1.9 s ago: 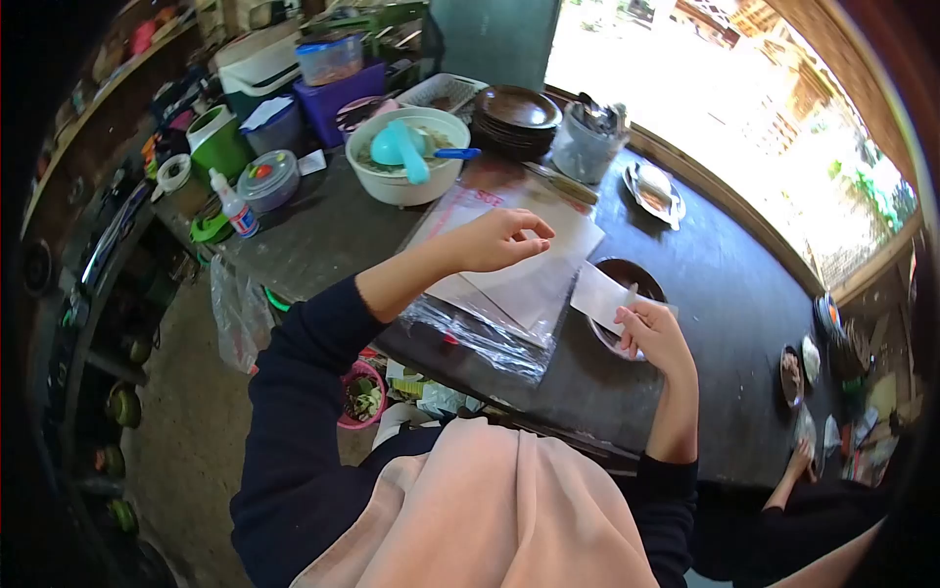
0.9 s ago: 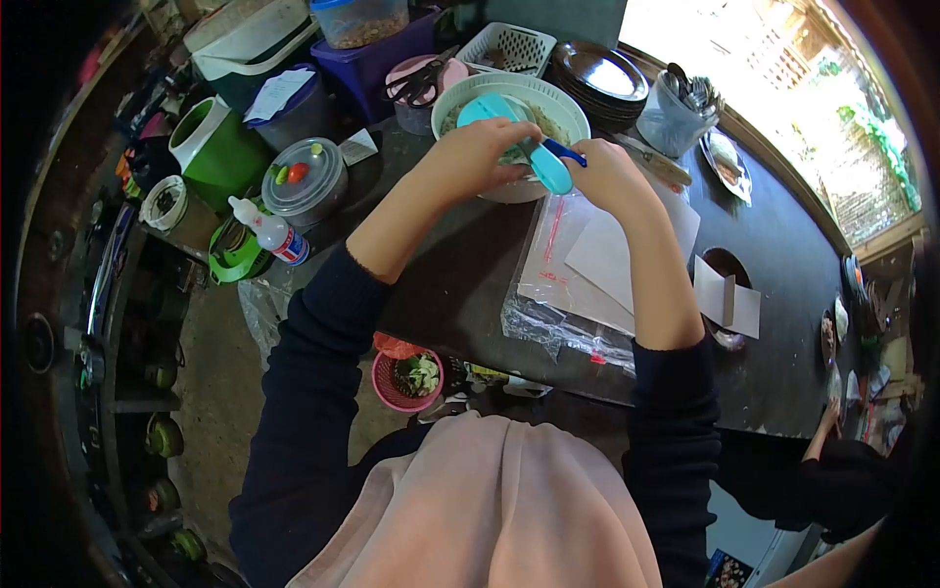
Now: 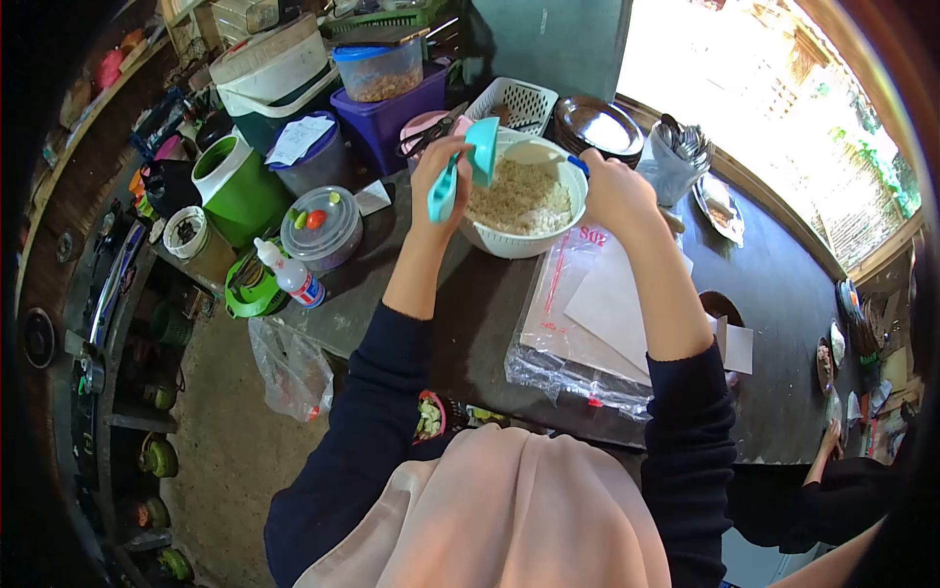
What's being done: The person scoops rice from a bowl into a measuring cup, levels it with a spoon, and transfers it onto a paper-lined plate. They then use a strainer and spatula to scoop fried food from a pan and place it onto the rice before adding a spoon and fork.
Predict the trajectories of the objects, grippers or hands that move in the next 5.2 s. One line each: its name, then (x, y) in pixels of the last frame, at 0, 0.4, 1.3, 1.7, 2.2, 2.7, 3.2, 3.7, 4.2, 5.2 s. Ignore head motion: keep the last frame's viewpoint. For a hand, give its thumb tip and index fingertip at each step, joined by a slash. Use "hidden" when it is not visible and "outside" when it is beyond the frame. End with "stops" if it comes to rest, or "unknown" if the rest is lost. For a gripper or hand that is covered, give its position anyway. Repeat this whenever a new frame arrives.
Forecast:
turquoise measuring scoop: (470, 160) (466, 170) (482, 187) (473, 179) (471, 176) (472, 173) (463, 157) (489, 164) (472, 161) (505, 178)
white rice spoon with blue handle: (558, 156) (554, 148) (546, 175) (545, 182) (543, 196) (547, 197) (570, 177) (552, 157) (541, 124) (564, 207)
left hand: (472, 159)/(472, 147) (462, 168)/(457, 162) (472, 179)/(468, 170) (489, 189)/(468, 160) (493, 189)/(473, 163) (491, 182)/(475, 161) (452, 164)/(447, 168) (470, 163)/(466, 172) (424, 157)/(432, 165) (462, 191)/(471, 203)
right hand: (597, 192)/(596, 170) (591, 191)/(579, 145) (588, 212)/(576, 186) (588, 204)/(575, 193) (591, 214)/(572, 206) (593, 202)/(582, 213) (625, 187)/(604, 182) (601, 178)/(583, 157) (599, 168)/(584, 134) (604, 209)/(588, 205)

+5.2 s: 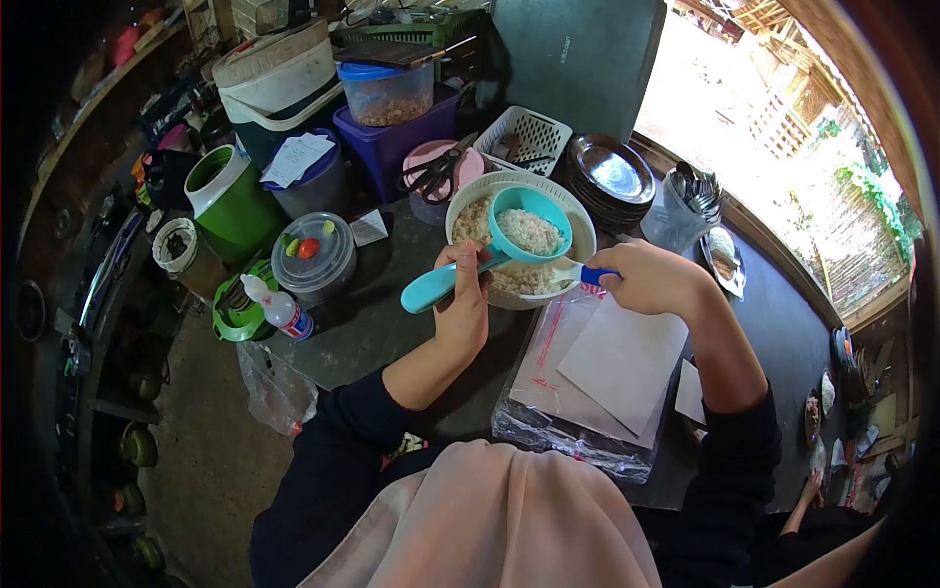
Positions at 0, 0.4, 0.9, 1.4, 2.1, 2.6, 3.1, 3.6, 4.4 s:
turquoise measuring scoop: (511, 238) (509, 235) (489, 222) (460, 208) (487, 218) (488, 221) (490, 231) (480, 243) (476, 241)
white rice spoon with blue handle: (570, 270) (549, 279) (549, 281) (587, 222) (561, 216) (565, 188) (594, 209) (540, 247) (533, 246)
left hand: (463, 247)/(472, 260) (464, 248)/(476, 256) (437, 228)/(446, 241) (413, 215)/(414, 228) (436, 224)/(437, 234) (432, 222)/(435, 233) (427, 219)/(433, 240) (419, 224)/(423, 244) (419, 226)/(418, 242)
right hand: (612, 276)/(595, 267) (598, 287)/(580, 280) (605, 281)/(582, 280) (645, 245)/(625, 237) (598, 283)/(592, 242) (606, 264)/(606, 230) (664, 255)/(644, 236) (616, 272)/(590, 256) (608, 268)/(585, 253)

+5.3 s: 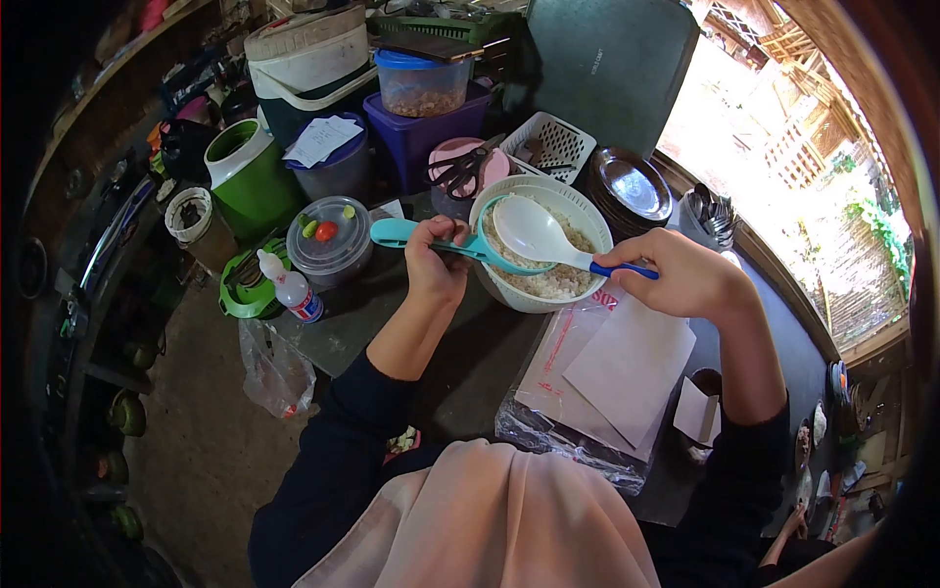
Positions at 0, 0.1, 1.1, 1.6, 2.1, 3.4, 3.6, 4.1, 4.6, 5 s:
turquoise measuring scoop: (496, 241) (495, 241) (503, 247) (509, 247) (508, 247) (497, 250) (502, 248) (508, 255) (551, 282) (631, 385)
white rice spoon with blue handle: (561, 247) (560, 247) (558, 265) (576, 246) (585, 236) (551, 270) (558, 273) (589, 262) (559, 255) (559, 255)
left hand: (441, 222)/(440, 234) (439, 222)/(439, 235) (448, 224)/(446, 237) (454, 225)/(452, 234) (455, 226)/(451, 235) (443, 223)/(439, 237) (448, 222)/(444, 236) (449, 221)/(446, 239) (486, 235)/(486, 264) (571, 361)/(568, 376)
right hand: (626, 280)/(607, 264) (623, 279)/(604, 264) (626, 297)/(604, 281) (653, 277)/(632, 265) (659, 272)/(639, 260) (623, 299)/(604, 282) (628, 310)/(609, 288) (615, 286)/(609, 265) (645, 318)/(649, 296) (579, 418)/(574, 394)

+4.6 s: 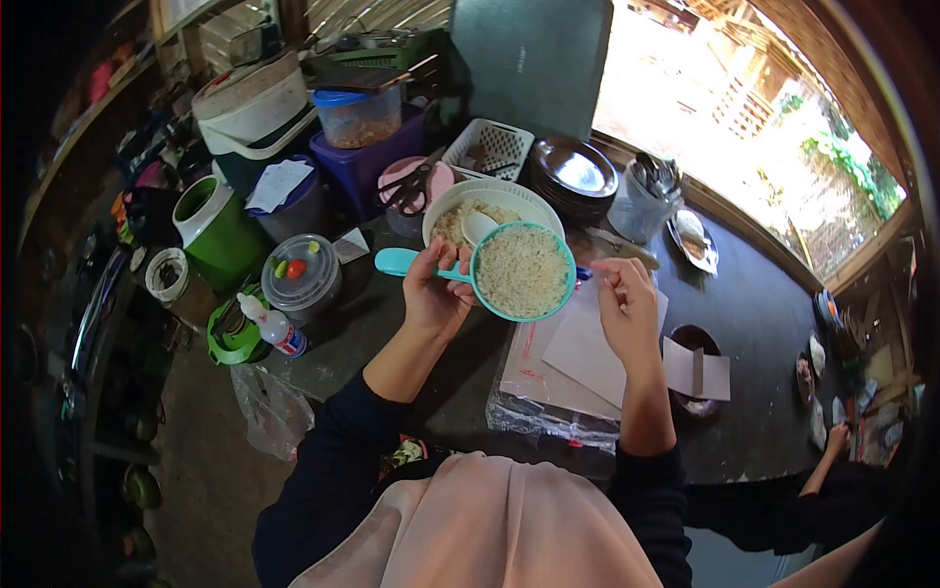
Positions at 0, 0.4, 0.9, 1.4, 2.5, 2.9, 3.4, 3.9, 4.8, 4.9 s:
turquoise measuring scoop: (502, 270) (595, 347) (662, 393) (732, 410) (739, 409) (745, 399) (744, 388) (737, 395) (731, 388) (731, 388)
left hand: (435, 241)/(441, 266) (531, 335)/(534, 351) (622, 441)/(623, 421) (703, 456)/(719, 436) (704, 477)/(731, 449) (695, 368)/(701, 351) (670, 352)/(660, 357) (667, 363)/(658, 351) (662, 347)/(659, 344) (664, 347)/(662, 345)
right hand: (600, 286)/(599, 264) (556, 389)/(547, 369) (630, 412)/(610, 398) (711, 430)/(702, 415) (729, 435)/(716, 419) (744, 425)/(733, 414) (743, 418)/(737, 408) (740, 423)/(735, 413) (738, 418)/(733, 404) (737, 418)/(732, 404)

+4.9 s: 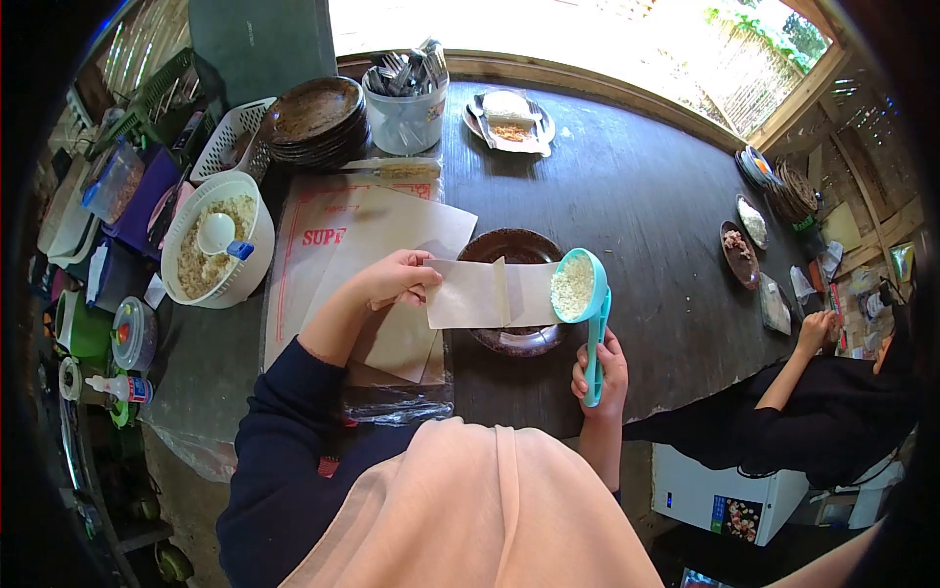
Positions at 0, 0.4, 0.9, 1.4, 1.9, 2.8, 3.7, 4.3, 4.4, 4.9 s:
turquoise measuring scoop: (585, 303) (593, 297) (537, 300) (538, 297) (531, 292) (534, 291) (601, 253) (597, 252) (591, 251) (589, 250)
left hand: (441, 276)/(442, 274) (439, 277)/(438, 275) (436, 280)/(436, 272) (439, 275)/(437, 277) (438, 278)/(438, 275) (469, 311)/(472, 304) (483, 316)/(490, 297) (478, 324)/(485, 295) (480, 325)/(484, 297) (490, 326)/(494, 294)
right hand: (603, 345)/(595, 324) (609, 339)/(605, 316) (560, 350)/(569, 309) (557, 345)/(567, 306) (554, 340)/(562, 296) (560, 338)/(569, 296) (604, 292)/(603, 284) (579, 301)/(595, 296) (571, 309)/(592, 300) (572, 307)/(589, 297)

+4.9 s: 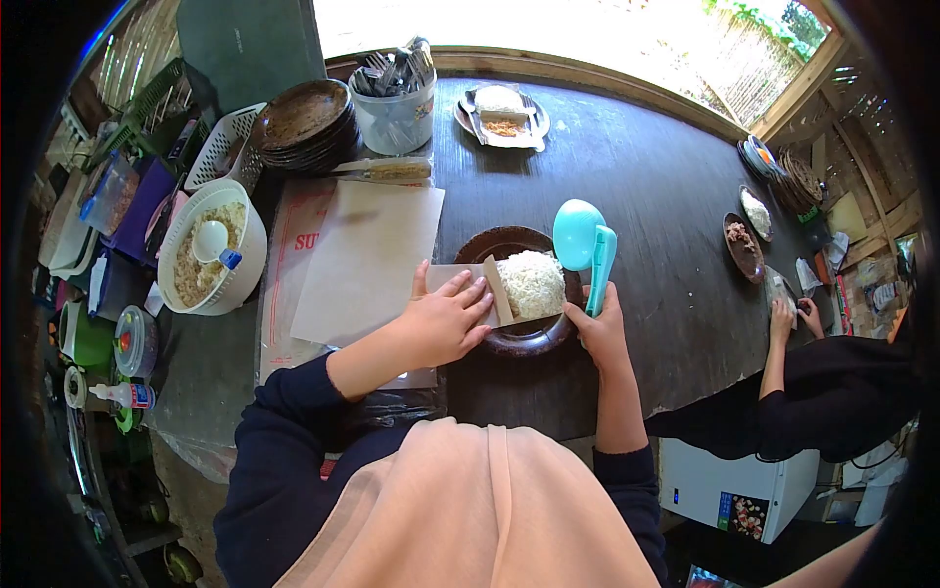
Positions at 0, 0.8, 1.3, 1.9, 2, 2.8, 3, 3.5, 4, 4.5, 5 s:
turquoise measuring scoop: (585, 247) (598, 248) (603, 247) (608, 248) (606, 246) (611, 251) (608, 266) (603, 278) (598, 275) (558, 282) (553, 285)
folded paper strip: (496, 293) (505, 288) (507, 288) stops
left hand: (482, 328)/(487, 294) (494, 323)/(495, 287) (495, 329)/(496, 295) (505, 328)/(508, 293) (503, 327)/(509, 294) (497, 327)/(505, 305) stops
right hand: (567, 306)/(586, 295) (580, 301)/(593, 298) (580, 301)/(594, 300) (583, 300)/(597, 297) (583, 299)/(597, 297) (612, 290)/(608, 289) (626, 298)/(619, 284) (633, 308)/(629, 284) (628, 308)/(628, 279) (585, 325)/(592, 282) (571, 334)/(581, 290)

